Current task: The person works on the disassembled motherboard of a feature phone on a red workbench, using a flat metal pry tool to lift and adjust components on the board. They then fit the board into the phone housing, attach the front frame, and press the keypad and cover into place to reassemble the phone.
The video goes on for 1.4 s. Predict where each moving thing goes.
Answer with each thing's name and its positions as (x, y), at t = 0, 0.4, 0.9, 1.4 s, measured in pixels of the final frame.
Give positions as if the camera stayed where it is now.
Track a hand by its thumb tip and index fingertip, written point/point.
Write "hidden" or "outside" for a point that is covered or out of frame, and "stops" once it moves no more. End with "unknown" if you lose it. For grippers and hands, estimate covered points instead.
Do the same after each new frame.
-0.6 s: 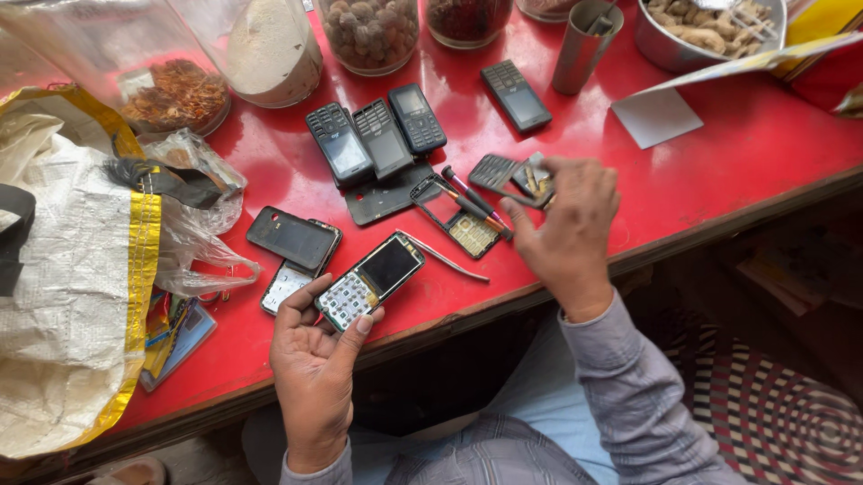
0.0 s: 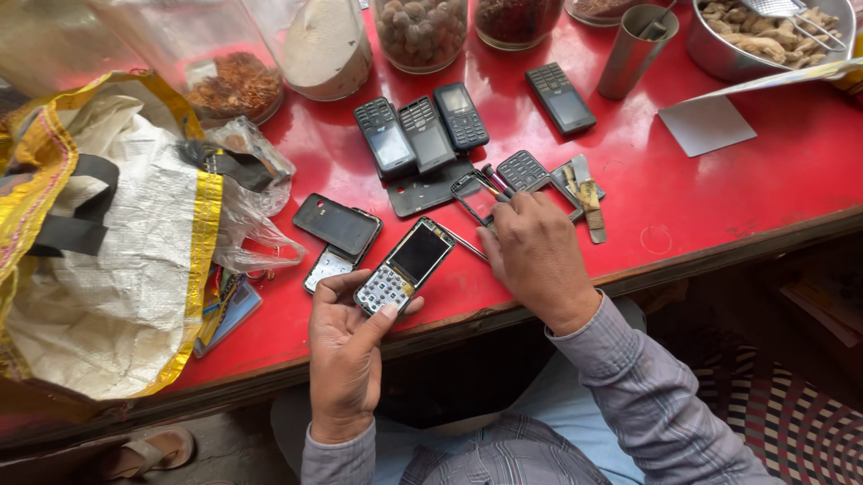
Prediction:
feature phone body with exposed board: (405, 269) (410, 266) (436, 250) (441, 251)
black phone front frame with keypad: (485, 206) (510, 181) (449, 248) (443, 253)
left hand: (391, 304)/(367, 272) (419, 307)/(403, 261) (411, 273)/(418, 232) (407, 268)/(424, 230)
right hand: (482, 234)/(499, 227) (524, 191)/(528, 186) (483, 263)/(469, 249) (463, 280)/(474, 237)

